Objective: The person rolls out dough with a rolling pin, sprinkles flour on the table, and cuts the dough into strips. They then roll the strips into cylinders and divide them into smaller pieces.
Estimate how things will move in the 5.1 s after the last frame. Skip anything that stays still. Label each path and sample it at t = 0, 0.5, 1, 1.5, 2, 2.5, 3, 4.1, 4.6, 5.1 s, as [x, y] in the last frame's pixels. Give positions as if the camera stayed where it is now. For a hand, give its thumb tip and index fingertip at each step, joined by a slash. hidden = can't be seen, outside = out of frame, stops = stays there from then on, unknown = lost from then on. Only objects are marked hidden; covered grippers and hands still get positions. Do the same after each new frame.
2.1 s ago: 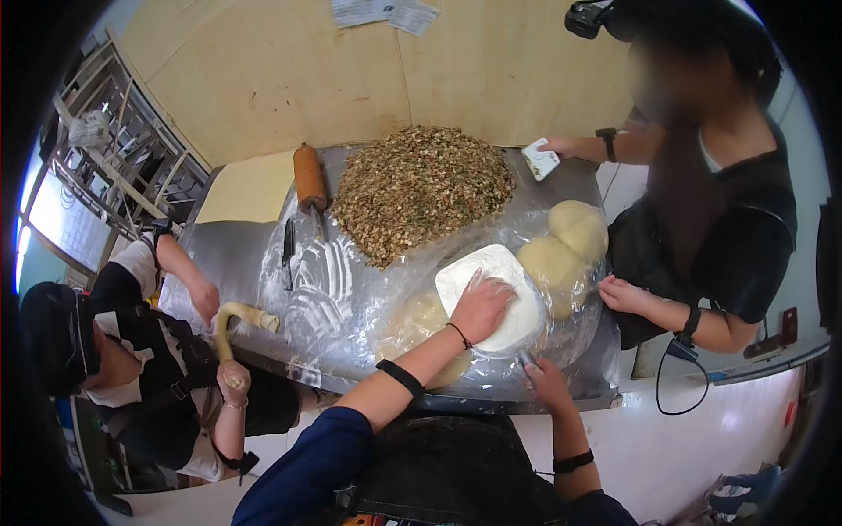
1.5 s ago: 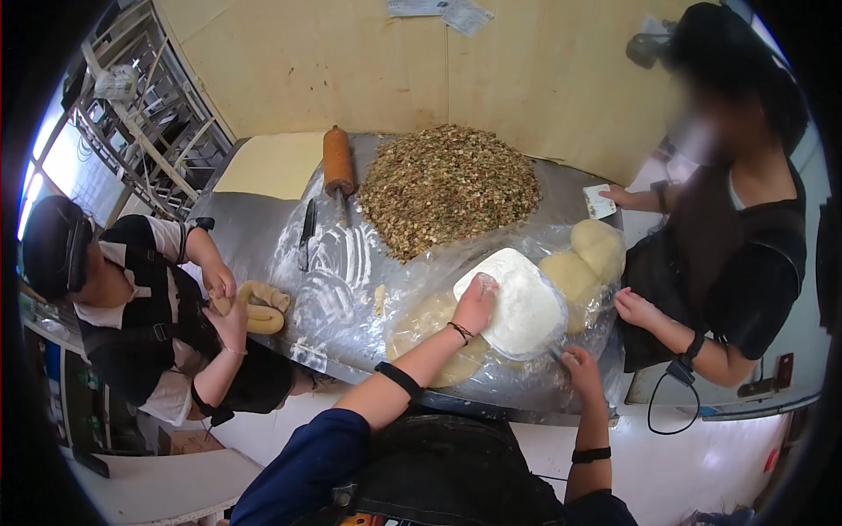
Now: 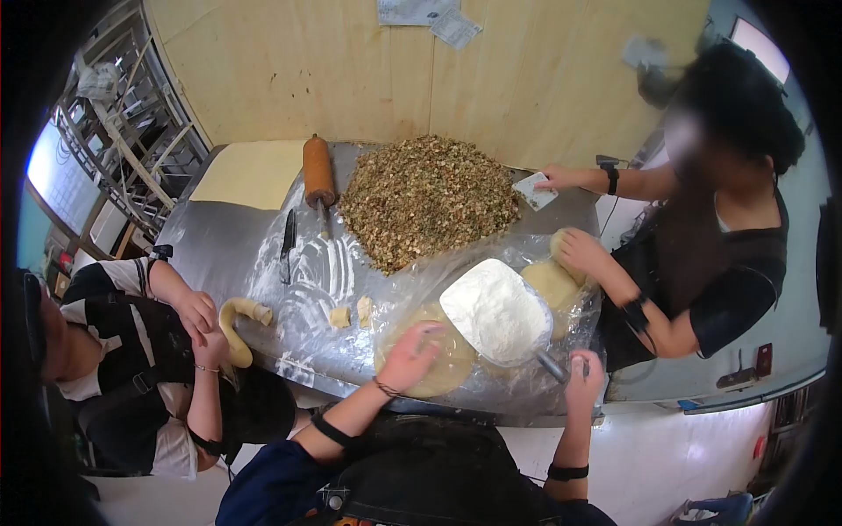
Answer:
small dough piece: [339, 317] [339, 317] [339, 317] [345, 318] [345, 351] hidden hidden hidden hidden hidden
left hand: [437, 348]/[438, 328] [356, 342]/[346, 315] [359, 346]/[352, 325] [348, 323]/[348, 313] [350, 357]/[349, 341] [353, 348]/[351, 329] [372, 335]/[368, 308] [371, 338]/[367, 312] [371, 345]/[367, 319] [370, 348]/[366, 323]
right hand: [574, 361]/[575, 351] [547, 372]/[555, 357] [552, 365]/[558, 353] [519, 362]/[526, 350] [464, 345]/[468, 333] [446, 349]/[449, 338] [441, 343]/[442, 329] [403, 353]/[405, 343] [397, 356]/[397, 346] [393, 358]/[394, 346]

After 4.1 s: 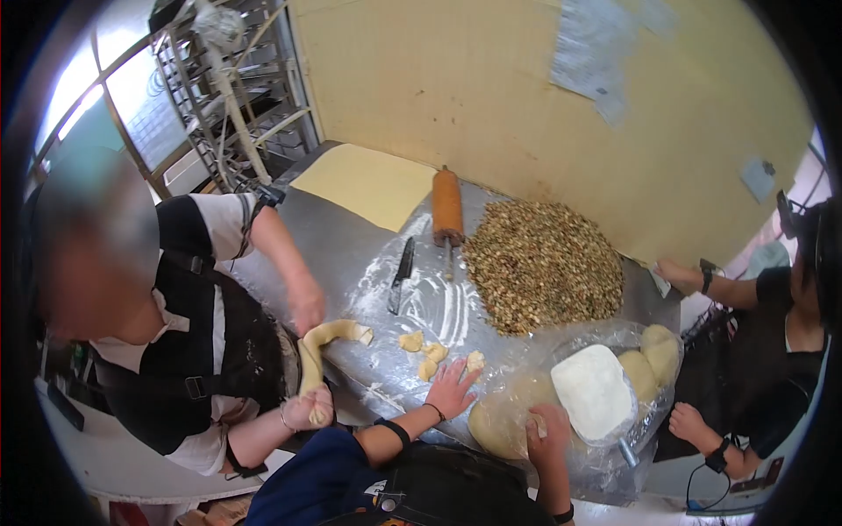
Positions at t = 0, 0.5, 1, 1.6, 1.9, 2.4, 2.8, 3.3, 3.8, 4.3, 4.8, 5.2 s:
metal scoop of flour: [595, 393] [595, 393] [595, 393] [595, 393] [595, 393] [595, 393] [595, 393] [595, 394] [590, 396] [581, 397] [589, 430] [603, 438]
right hand: [530, 422]/[534, 413] [519, 423]/[522, 414] [519, 426]/[523, 415] [530, 428]/[535, 417] [577, 427]/[583, 417] [612, 440]/[613, 439] [633, 451]/[641, 449] [619, 461]/[635, 453] [614, 451]/[624, 447] [589, 458]/[593, 459] [586, 493]/[586, 499] [593, 504]/[590, 506]

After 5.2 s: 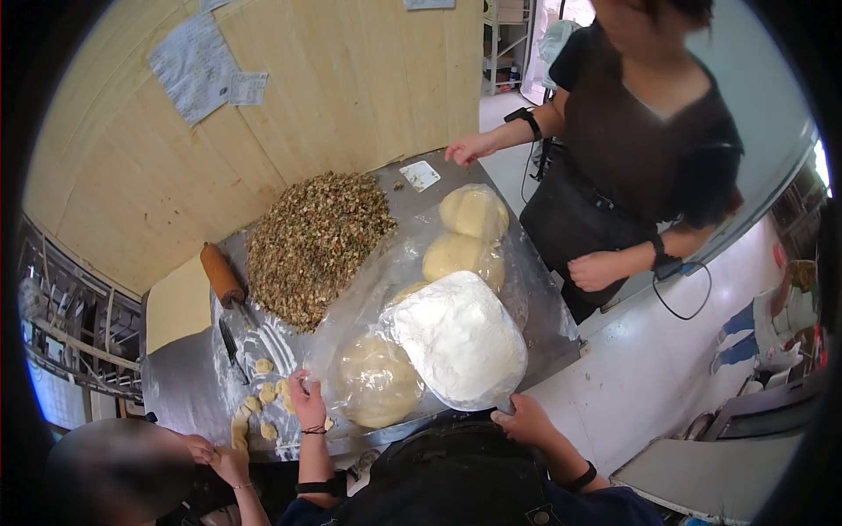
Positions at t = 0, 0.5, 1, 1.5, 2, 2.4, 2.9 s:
metal scoop of flour: [460, 342] [456, 334] [447, 329] [428, 313] [431, 323] [450, 315] [471, 278]
clear plastic sheet: [421, 322] [419, 358] [420, 342] [426, 344] [421, 344] [421, 335] [410, 340]
left hand: [316, 385]/[306, 373] [328, 427]/[326, 416] [353, 433]/[352, 416] [365, 439]/[366, 426] [374, 393]/[357, 377] [343, 364]/[333, 362] [316, 390]/[307, 384]
right hand: [493, 415]/[502, 412] [494, 409]/[502, 408] [487, 398]/[493, 398] [479, 385]/[485, 370] [471, 381]/[483, 382] [480, 378]/[492, 380] [487, 340]/[496, 343]

